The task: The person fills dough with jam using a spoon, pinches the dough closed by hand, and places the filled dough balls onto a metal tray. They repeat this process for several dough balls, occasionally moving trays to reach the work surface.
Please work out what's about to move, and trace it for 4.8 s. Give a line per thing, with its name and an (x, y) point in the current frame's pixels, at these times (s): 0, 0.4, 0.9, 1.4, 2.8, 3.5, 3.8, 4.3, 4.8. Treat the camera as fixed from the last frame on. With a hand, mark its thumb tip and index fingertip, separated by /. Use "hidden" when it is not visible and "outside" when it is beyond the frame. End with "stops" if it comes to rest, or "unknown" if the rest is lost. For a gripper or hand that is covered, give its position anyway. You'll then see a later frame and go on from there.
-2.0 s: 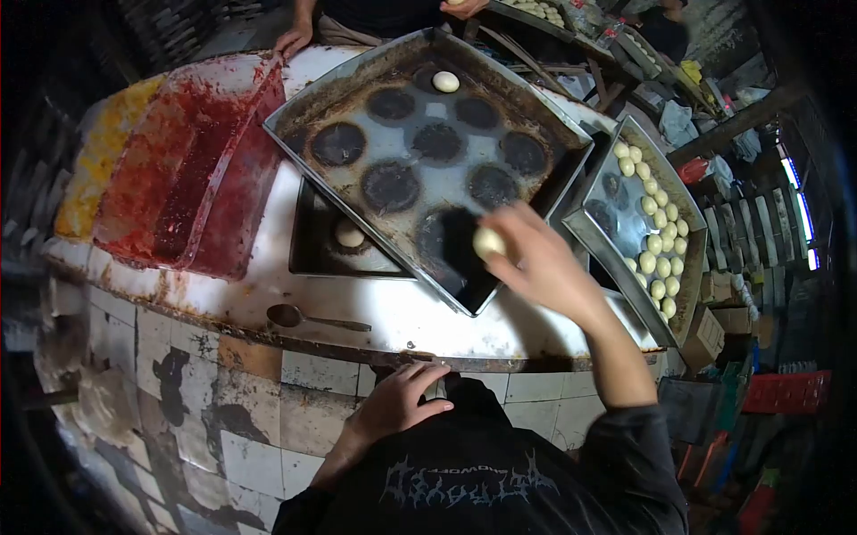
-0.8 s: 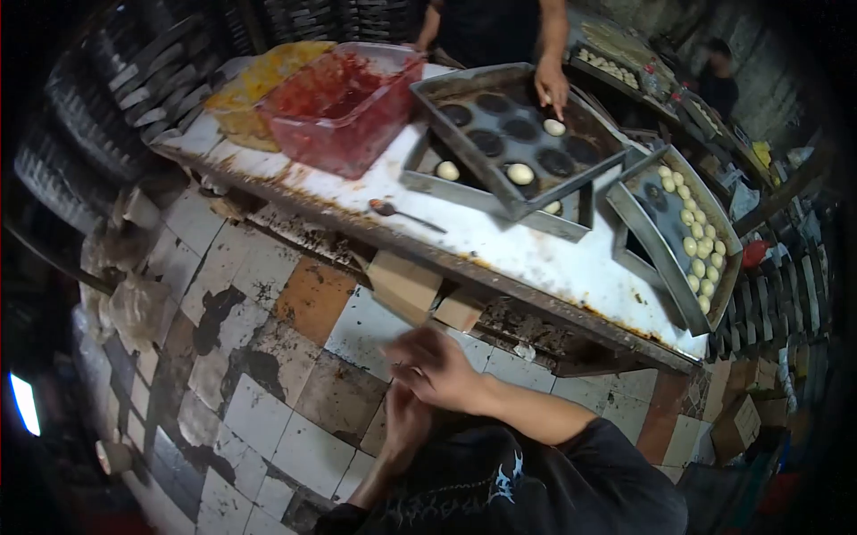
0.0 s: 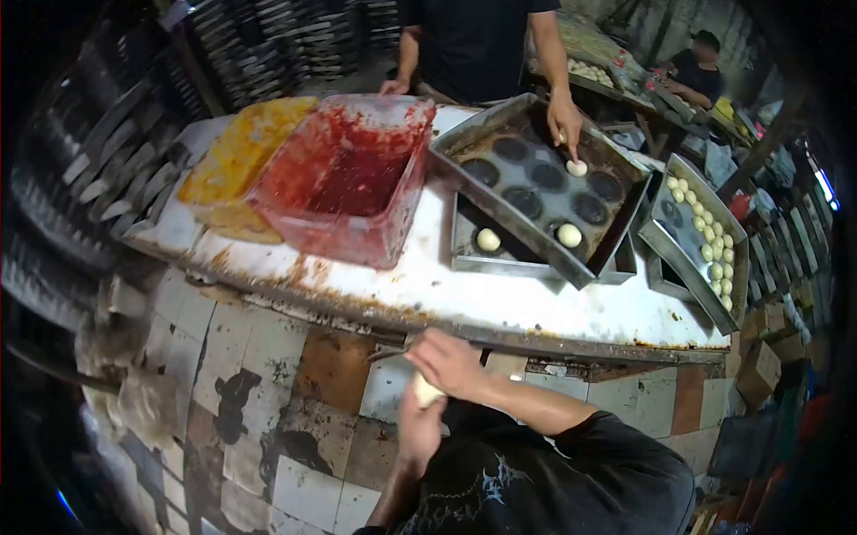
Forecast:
metal spoon: (391, 353) (378, 147) (336, 172) (308, 190) (464, 302) stops
pale dough ball: (427, 389) (376, 306) (281, 293) (262, 269) (448, 448) (601, 474) (675, 447) (635, 440) (609, 404)
left hand: (442, 402)/(430, 370) (374, 313)/(381, 291) (278, 293)/(288, 288) (249, 282)/(270, 256) (444, 434)/(427, 405) (598, 467)/(593, 448) (670, 447)/(671, 429) (628, 434)/(628, 413) (605, 400)/(605, 377)
right hand: (417, 342)/(421, 338) (402, 165)/(392, 149) (315, 176)/(317, 176) (286, 169)/(290, 170) (439, 432)/(431, 422) (616, 486)/(621, 476) (684, 447)/(687, 437) (648, 444)/(653, 421) (624, 409)/(628, 395)

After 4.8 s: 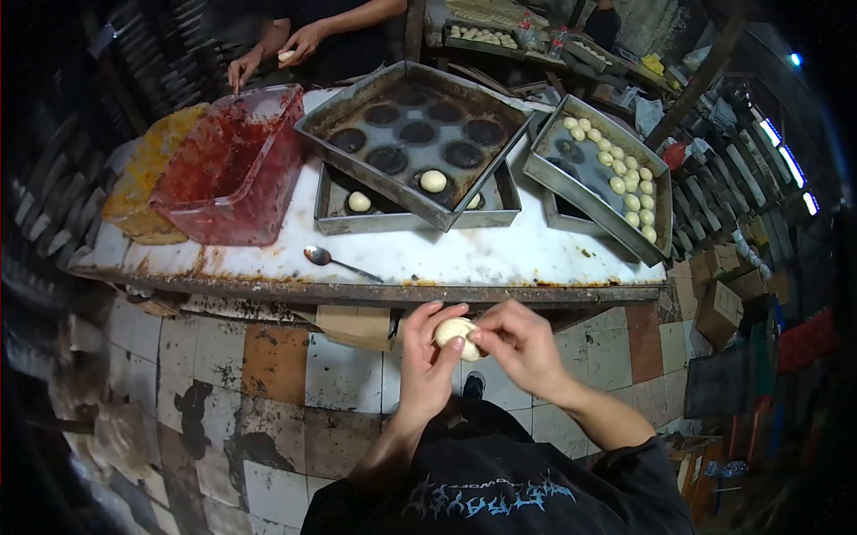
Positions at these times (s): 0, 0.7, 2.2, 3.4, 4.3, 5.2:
pale dough ball: (458, 337) hidden (534, 243) (466, 128) (463, 153) (463, 153)
pale dough ball: hidden hidden hidden hidden (622, 181) (335, 385)
left hand: (456, 334)/(451, 308) (574, 265)/(575, 257) (539, 250)/(539, 225) (376, 289)/(391, 262) (562, 298)/(563, 281) (316, 392)/(322, 361)
right hand: (476, 341)/(477, 325) (575, 275)/(579, 254) (551, 248)/(547, 247) (463, 124)/(466, 124) (623, 186)/(626, 175) (311, 310)/(306, 320)

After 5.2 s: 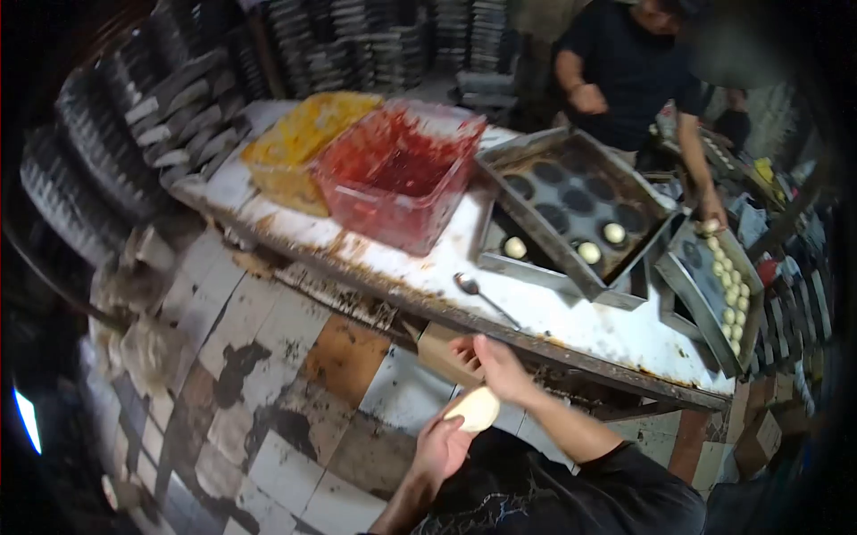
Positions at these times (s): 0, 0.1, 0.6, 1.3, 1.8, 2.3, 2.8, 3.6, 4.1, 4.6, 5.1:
metal spoon: (483, 297) (481, 295) (479, 237) (431, 190) (397, 158) (482, 264) (496, 289) stops
pale dough ball: (474, 409) (445, 387) (473, 296) (305, 237) (390, 200) (373, 237) (467, 333) (564, 413) (632, 403) (618, 344) (595, 347)
left hand: (456, 410)/(466, 385) (437, 385)/(446, 364) (448, 266)/(440, 244) (289, 207)/(294, 195) (350, 160)/(342, 130) (358, 198)/(369, 188) (460, 319)/(462, 280) (597, 423)/(602, 407) (667, 400)/(664, 385) (649, 332)/(651, 325) (641, 328)/(644, 314)
right hand: (478, 336)/(462, 343) (484, 309)/(482, 307) (435, 194)/(438, 190) (377, 187)/(378, 190) (376, 119)/(376, 117) (482, 246)/(475, 238) (472, 298)/(466, 285) (607, 448)/(616, 433) (676, 421)/(681, 411) (656, 346)/(661, 340) (622, 328)/(624, 320)

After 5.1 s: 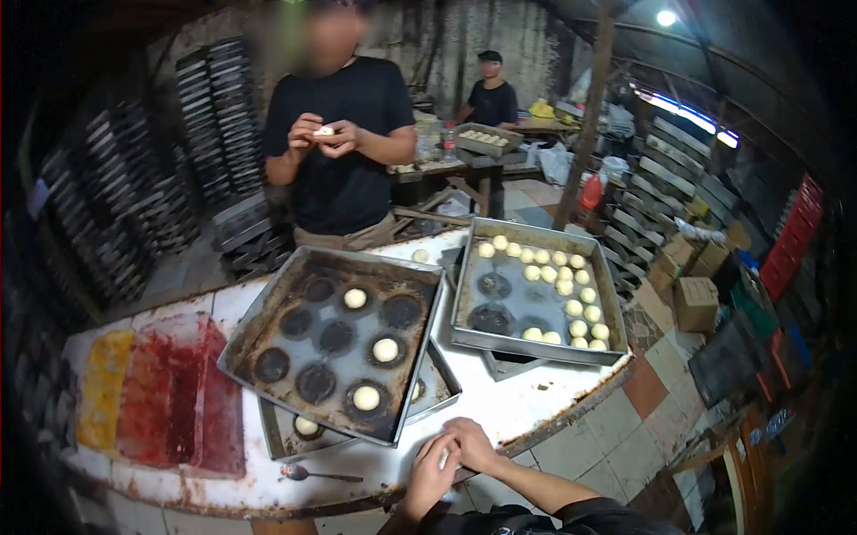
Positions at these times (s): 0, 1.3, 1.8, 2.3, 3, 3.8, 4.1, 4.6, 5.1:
metal spoon: (316, 475) (316, 475) (316, 475) (316, 475) hidden hidden hidden (310, 472) (241, 495)
pale dough ball: (443, 456) (395, 307) stops
pale dough ball: hidden hidden hidden hidden outside outside outside outside (251, 529)
left hand: (457, 449)/(453, 431) (410, 525)/(397, 514) unknown
right hand: (451, 436)/(447, 428) (408, 277)/(397, 264) unknown

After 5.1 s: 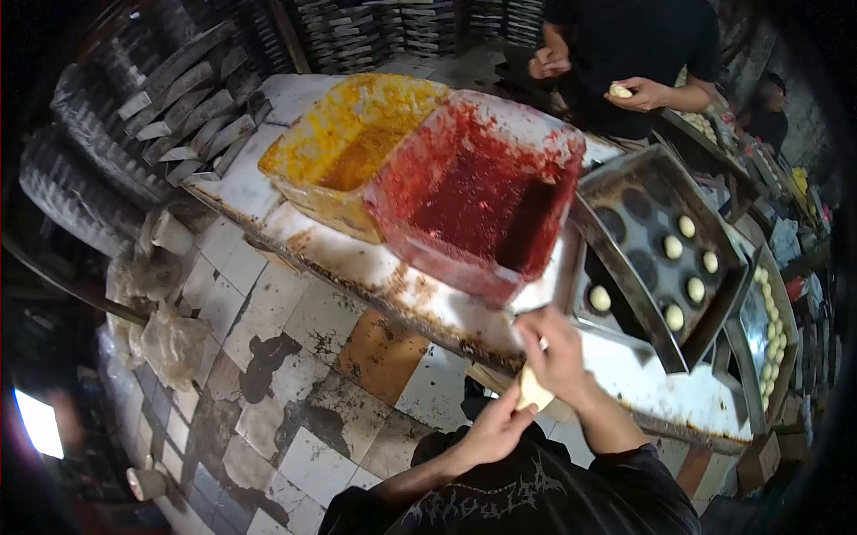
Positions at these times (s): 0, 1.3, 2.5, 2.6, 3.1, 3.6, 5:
metal spoon: (533, 340) (461, 221) (560, 341) stops
pale dough ball: (534, 388) (398, 169) (482, 459) (488, 475) outside outside (622, 504)
left hand: (530, 405)/(535, 375) (379, 176)/(406, 160) (483, 453)/(489, 429) (473, 463)/(488, 444) (541, 534)/(552, 521) outside (624, 500)/(635, 469)
right hand: (523, 325)/(526, 318) (450, 201)/(438, 174) (494, 485)/(485, 475) (504, 504)/(486, 490) outside outside (630, 503)/(634, 495)

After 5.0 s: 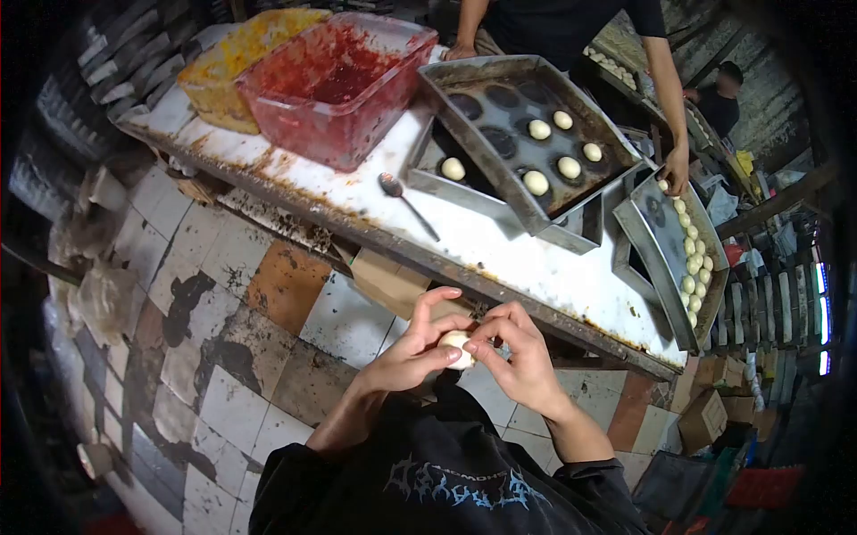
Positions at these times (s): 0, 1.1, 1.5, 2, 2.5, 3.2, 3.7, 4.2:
pale dough ball: (457, 349) (521, 316) (521, 320) hidden hidden (599, 264) (498, 125) (558, 137)
left hand: (456, 342)/(465, 297) (522, 315)/(542, 295) (515, 322)/(541, 307) (614, 309)/(624, 297) (543, 302)/(548, 266) (479, 255)/(492, 242) (465, 234)/(472, 218) (576, 268)/(568, 253)
right hand: (469, 351)/(471, 336) (530, 312)/(539, 298) (529, 319)/(537, 314) (614, 312)/(625, 304) (587, 292)/(590, 290) (604, 247)/(599, 243) (504, 129)/(511, 112) (689, 282)/(686, 267)

